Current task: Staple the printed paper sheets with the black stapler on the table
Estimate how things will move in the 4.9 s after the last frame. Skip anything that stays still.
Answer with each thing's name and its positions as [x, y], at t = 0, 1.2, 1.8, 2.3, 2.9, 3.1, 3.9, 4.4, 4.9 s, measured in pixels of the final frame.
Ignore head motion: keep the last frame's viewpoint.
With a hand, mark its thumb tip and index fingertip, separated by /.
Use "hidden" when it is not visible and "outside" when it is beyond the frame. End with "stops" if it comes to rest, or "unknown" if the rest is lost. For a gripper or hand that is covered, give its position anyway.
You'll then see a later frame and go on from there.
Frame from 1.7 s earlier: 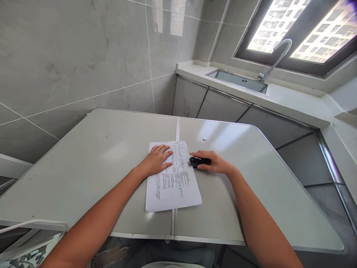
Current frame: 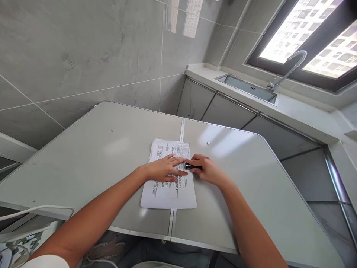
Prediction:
black stapler with orange end: [193, 166] [206, 151] [172, 162] [206, 175] [210, 178] stops
printed paper sheets: [169, 176] [169, 174] [169, 174] [205, 187] stops
left hand: [178, 181]/[189, 176] [178, 172]/[186, 161] [150, 131]/[147, 141] [153, 134]/[150, 141] [150, 132]/[146, 138] [148, 133]/[145, 136] [146, 131]/[141, 140] [147, 128]/[146, 138] [146, 128]/[149, 133]
right hand: [193, 168]/[183, 162] [207, 154]/[212, 156] [175, 169]/[180, 168] [211, 186]/[207, 175] [229, 152]/[233, 160] stops

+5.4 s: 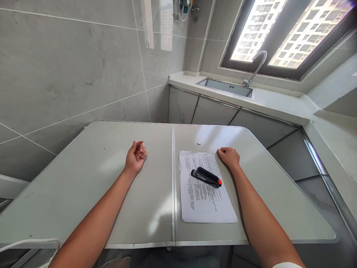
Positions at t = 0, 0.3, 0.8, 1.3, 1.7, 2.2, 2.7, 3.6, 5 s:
black stapler with orange end: [206, 177] [206, 177] [200, 183] [186, 186] [167, 186] [152, 183] stops
printed paper sheets: [205, 187] [205, 187] [202, 198] [190, 202] [167, 201] [151, 198] [151, 197] [151, 197] [151, 193]
left hand: [136, 140]/[141, 142] [136, 141]/[141, 142] [136, 142]/[140, 147] [136, 142]/[140, 148] [139, 143]/[139, 151] [148, 154]/[144, 162] [149, 154]/[145, 162] [149, 154]/[146, 161] [150, 152]/[150, 154]
right hand: [219, 151]/[225, 156] [215, 152]/[218, 159] [200, 192]/[192, 190] [183, 196]/[176, 193] [158, 194]/[152, 190] [142, 182]/[141, 175] [200, 145]/[195, 146] [158, 140]/[156, 136] [168, 170]/[169, 168]

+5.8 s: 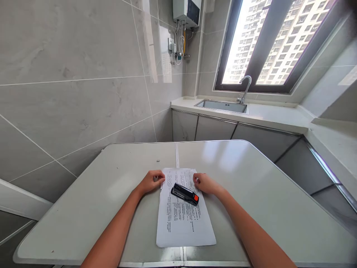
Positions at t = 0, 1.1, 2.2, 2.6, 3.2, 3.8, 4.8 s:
black stapler with orange end: [185, 194] [178, 197] [181, 176] [181, 176] [180, 176] [179, 175] [180, 180]
left hand: [165, 178]/[164, 180] [167, 184]/[169, 183] [170, 183]/[170, 180] [170, 183]/[169, 181] [170, 184]/[169, 179] [165, 172]/[170, 168] [165, 167]/[165, 166]
right hand: [199, 185]/[196, 184] [182, 202]/[175, 195] [193, 168]/[192, 177] [193, 169]/[194, 179] [181, 180]/[180, 174] [182, 181]/[175, 182] [179, 180]/[176, 172]

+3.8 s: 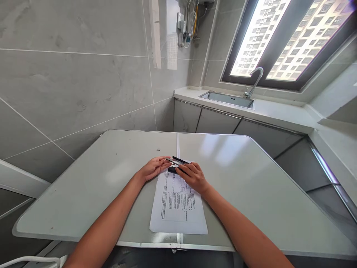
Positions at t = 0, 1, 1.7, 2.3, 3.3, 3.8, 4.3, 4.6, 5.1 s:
left hand: [166, 161]/[171, 158] [166, 156]/[166, 155] [161, 155]/[162, 157] [160, 158]/[162, 152] [161, 155]/[161, 155] [172, 167]/[172, 166] stops
right hand: [182, 171]/[175, 172] [180, 170]/[177, 162] [188, 163]/[184, 154] [205, 158]/[204, 153] [183, 170]/[179, 162] stops

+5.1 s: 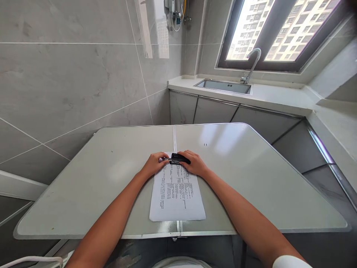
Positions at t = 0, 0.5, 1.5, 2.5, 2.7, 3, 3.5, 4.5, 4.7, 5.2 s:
black stapler with orange end: [180, 159] [182, 160] [203, 150] [195, 161] [195, 162] [194, 162] [193, 162] [185, 153] [168, 163] [204, 170]
printed paper sheets: [177, 188] [177, 188] [176, 180] [174, 178] [174, 177] [174, 177] [174, 176] [172, 177] [173, 177] [209, 184]
left hand: [169, 161]/[170, 159] [167, 161]/[168, 161] [170, 166]/[172, 156] [177, 174]/[180, 164] [177, 174]/[180, 164] [176, 174]/[180, 164] [177, 174]/[181, 165] [163, 153]/[166, 153] [152, 147]/[155, 150] [153, 149]/[156, 152]
right hand: [181, 161]/[177, 154] [181, 163]/[180, 156] [201, 153]/[201, 147] [192, 166]/[185, 159] [192, 166]/[185, 160] [191, 165]/[184, 160] [190, 166]/[183, 162] [184, 156]/[186, 155] [169, 166]/[171, 164] [204, 174]/[205, 173]

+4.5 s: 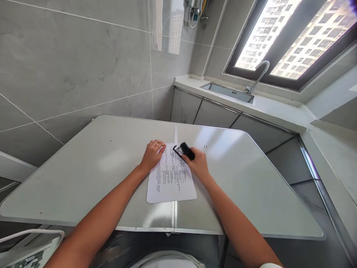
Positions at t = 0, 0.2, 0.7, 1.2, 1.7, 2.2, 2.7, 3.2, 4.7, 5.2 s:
black stapler with orange end: [185, 152] [167, 159] [201, 170] [210, 174] [210, 174] [210, 174] [210, 174] [210, 174] [208, 176] [193, 178]
printed paper sheets: [170, 173] [170, 174] [204, 185] [212, 186] [212, 186] [212, 186] [212, 186] [212, 186] [212, 186] [196, 192]
left hand: [165, 148]/[167, 149] [154, 142]/[156, 145] [155, 143]/[157, 147] [144, 137]/[143, 145] [135, 135]/[136, 139] [134, 136]/[136, 135] [134, 133]/[134, 144] [137, 136]/[136, 142] [142, 135]/[143, 142] [143, 136]/[143, 142]
right hand: [185, 155]/[187, 153] [169, 162]/[171, 161] [202, 175]/[203, 173] [221, 153]/[223, 157] [222, 153]/[224, 157] [222, 154]/[224, 157] [222, 154]/[224, 157] [222, 154]/[224, 157] [214, 179]/[207, 172] [193, 182]/[189, 175]

